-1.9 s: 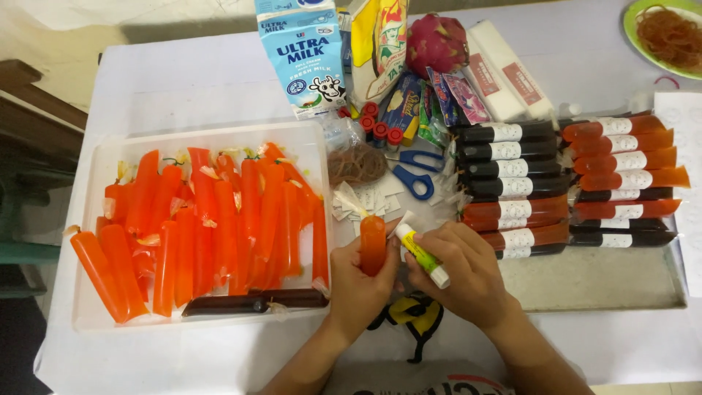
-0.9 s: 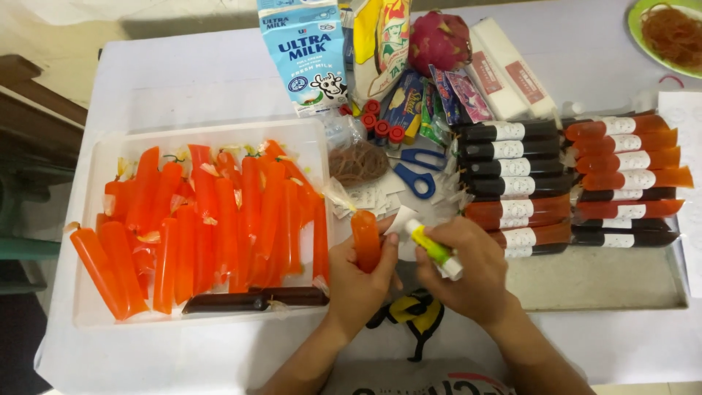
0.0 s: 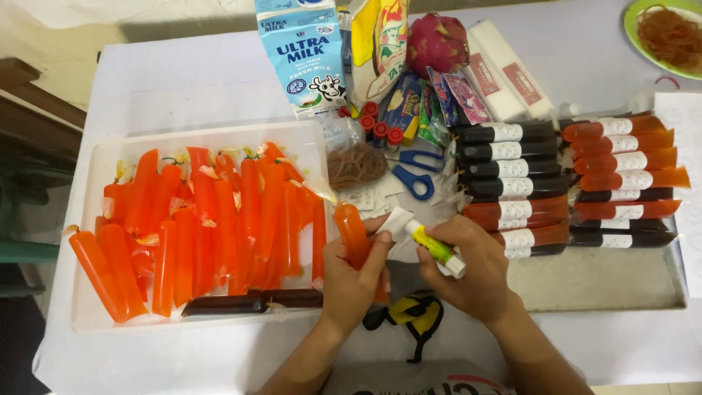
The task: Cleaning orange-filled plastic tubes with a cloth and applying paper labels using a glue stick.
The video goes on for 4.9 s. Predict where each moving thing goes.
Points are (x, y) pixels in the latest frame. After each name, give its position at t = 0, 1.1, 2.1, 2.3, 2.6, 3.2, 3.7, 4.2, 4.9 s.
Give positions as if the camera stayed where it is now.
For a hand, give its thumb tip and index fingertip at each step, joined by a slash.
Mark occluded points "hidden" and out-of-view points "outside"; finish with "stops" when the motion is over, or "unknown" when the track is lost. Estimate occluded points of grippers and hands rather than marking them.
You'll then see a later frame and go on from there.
orange-filled plastic tube: (359, 248) (362, 249) (380, 251) (370, 242) (363, 241) (359, 248) (355, 245) (359, 251) (370, 255)
white paper label: (396, 224) (399, 222) (408, 235) (403, 227) (402, 223) (398, 225) (393, 222) (400, 226) (431, 277)
yellow and white glue stick: (435, 248) (428, 253) (439, 237) (448, 242) (424, 251) (452, 238) (431, 254) (471, 213) (468, 196)
left hand: (388, 236)/(393, 223) (393, 237)/(397, 220) (400, 248)/(408, 235) (398, 239)/(399, 219) (395, 239)/(400, 218) (389, 236)/(393, 216) (385, 235)/(387, 227) (389, 238)/(393, 229) (410, 267)/(408, 269)
right hand: (418, 250)/(429, 234) (411, 257)/(422, 243) (421, 241)/(436, 227) (431, 244)/(444, 225) (407, 257)/(416, 242) (435, 238)/(447, 223) (412, 253)/(424, 240) (460, 215)/(472, 204) (444, 231)/(435, 210)

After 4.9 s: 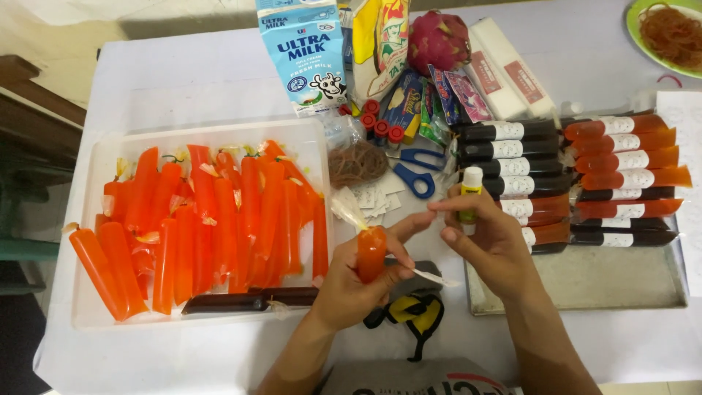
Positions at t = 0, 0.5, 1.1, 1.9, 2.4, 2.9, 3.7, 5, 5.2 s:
orange-filled plastic tube: (371, 255) (374, 259) (378, 234) (401, 221) (405, 223) (404, 225) (397, 184) stops
white paper label: (432, 276) (432, 297) (421, 233) (403, 230) (407, 230) (406, 232) (402, 190) (400, 199) (400, 198)
yellow and white glue stick: (469, 195) (441, 220) (473, 194) (464, 203) (464, 201) (483, 208) (456, 165) (443, 178) (441, 178)
left hand: (412, 266)/(409, 268) (417, 274)/(415, 276) (363, 219)/(385, 204) (395, 230)/(385, 191) (399, 230)/(404, 194) (402, 231)/(399, 206) (389, 185)/(384, 165) stops
right hand: (445, 230)/(436, 209) (426, 280)/(423, 278) (441, 231)/(443, 229) (422, 231)/(425, 233) (423, 228)/(428, 232) (420, 227)/(423, 213) (398, 186)/(407, 170) (392, 198)/(407, 200) (390, 204)/(412, 205)

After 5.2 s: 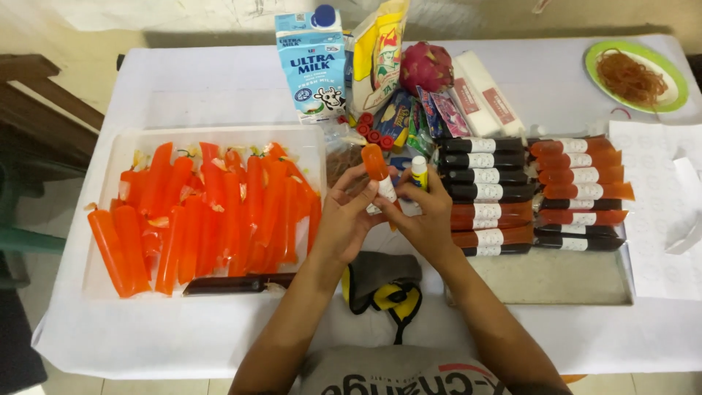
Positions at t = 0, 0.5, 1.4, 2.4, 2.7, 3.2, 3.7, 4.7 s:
orange-filled plastic tube: (383, 184) (382, 183) (383, 182) (387, 181) (387, 181) (388, 181) (384, 186) (619, 132)
white paper label: (385, 192) (384, 189) (386, 189) (388, 188) (390, 188) (390, 188) (385, 192) (623, 138)
yellow and white glue stick: (420, 177) (419, 176) (419, 174) (422, 175) (448, 165) (429, 179) (417, 180) (677, 124)
left hand: (379, 182)/(377, 164) (375, 183)/(373, 166) (377, 182)/(375, 168) (380, 182)/(381, 165) (381, 181)/(380, 165) (381, 183)/(382, 163) (379, 182)/(381, 162) (319, 171)/(341, 140)
right hand: (376, 197)/(395, 199) (376, 197)/(395, 199) (375, 195)/(394, 197) (377, 197)/(396, 198) (385, 186)/(404, 174) (381, 193)/(397, 190) (377, 197)/(392, 196) (610, 152)/(632, 138)

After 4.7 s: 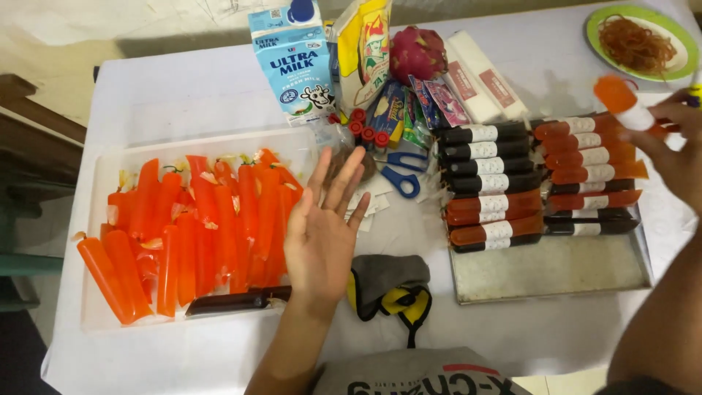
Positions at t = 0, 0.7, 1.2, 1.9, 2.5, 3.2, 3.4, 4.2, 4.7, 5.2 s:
orange-filled plastic tube: (631, 110) (596, 196) (596, 190) stops
white paper label: (635, 116) (602, 196) (601, 189) (594, 188) stops
yellow and white glue stick: (694, 97) (667, 173) (670, 167) (401, 212) stops
yellow and grey cloth: (391, 287) (391, 287) (391, 287) (391, 287) (373, 283) (380, 285) (380, 284) (420, 265) (428, 272) (433, 230)
orange-filled plastic tube: (283, 219) (283, 219) (283, 219) (283, 219) (283, 219) (283, 209) (281, 213) (352, 227) (344, 238) (382, 276)
left hand: (309, 189)/(331, 149) (315, 215)/(334, 181) (328, 210)/(343, 183) (291, 208)/(291, 196) (299, 218)/(268, 205) (302, 227)/(283, 229) (300, 216)/(279, 215) (405, 252)/(376, 224) (391, 255)/(379, 249) (403, 294)/(405, 281)
right hand: (621, 131)/(645, 114) (604, 209)/(616, 181) (610, 199)/(617, 172) (418, 245)/(395, 220) (387, 309)/(371, 270) (420, 278)/(384, 273) (410, 271)/(395, 268) (423, 221)/(417, 215) (462, 267)/(473, 279) (461, 271)/(452, 229)

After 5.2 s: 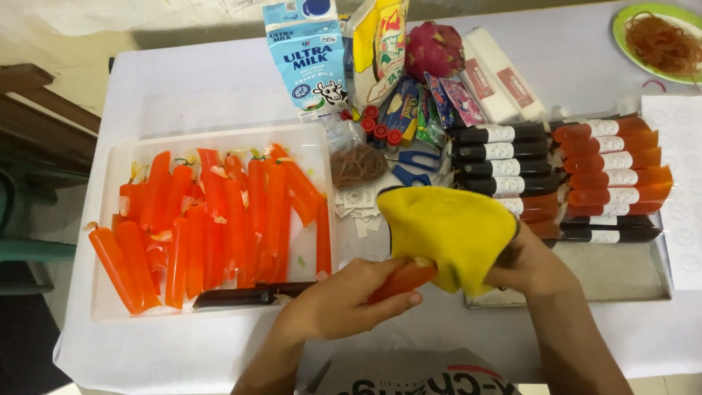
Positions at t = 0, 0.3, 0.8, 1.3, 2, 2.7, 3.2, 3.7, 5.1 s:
yellow and grey cloth: (448, 233) (431, 256) (431, 243) (432, 245) (445, 251) (442, 227) (432, 241) (446, 240) (416, 258)
orange-filled plastic tube: (399, 282) (394, 284) (397, 275) (400, 271) (396, 266) (424, 241) (433, 241) (464, 243) (426, 222)
left hand: (417, 299)/(418, 284) (413, 296)/(401, 288) (419, 288)/(399, 294) (421, 289)/(405, 276) (413, 284)/(418, 277) (413, 279)/(407, 294) (427, 277)/(423, 259) (365, 232)/(375, 254) (406, 280)/(401, 250)
right hand: (476, 276)/(467, 232) (434, 276)/(421, 251) (437, 255)/(431, 229) (443, 237)/(433, 228) (437, 266)/(433, 245) (471, 221)/(451, 201) (453, 239)/(445, 218) (492, 218)/(466, 210) (418, 250)/(408, 240)

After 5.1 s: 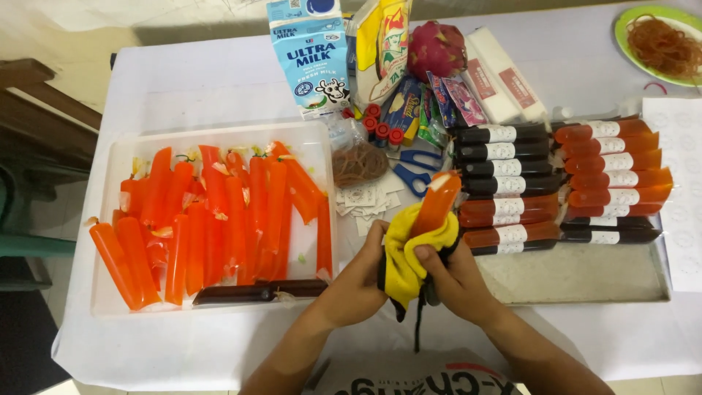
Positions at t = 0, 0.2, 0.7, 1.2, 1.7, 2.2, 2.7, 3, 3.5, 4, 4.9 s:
yellow and white glue stick: (421, 214) (421, 214) (421, 214) (421, 214) (421, 214) (421, 214) (421, 214) (421, 214) (421, 214) (421, 193) (411, 174)
yellow and grey cloth: (417, 257) (412, 257) (422, 244) (407, 269) (414, 279) (424, 283) (408, 282) (393, 267) (391, 278) (404, 276) (404, 276)
orange-filled plastic tube: (429, 219) (423, 224) (438, 213) (379, 219) (373, 218) (375, 217) (351, 213) (299, 203) (327, 202) (329, 206) (336, 206)
left hand: (407, 279)/(402, 249) (415, 279)/(403, 240) (399, 262)/(392, 209) (385, 228)/(403, 201) (367, 223)/(391, 202) (363, 216)/(386, 192) (332, 208)/(352, 175) (278, 201)/(291, 162) (322, 195)/(332, 172) (341, 200)/(340, 176) (354, 201)/(354, 183)
right hand: (419, 249)/(409, 239) (413, 260)/(406, 240) (430, 247)/(418, 248) (402, 279)/(390, 255) (418, 267)/(428, 278) (422, 266)/(430, 277) (411, 273)/(411, 281) (398, 281)/(400, 275) (401, 255)/(391, 251) (415, 216)/(403, 210) (401, 194)/(403, 195)

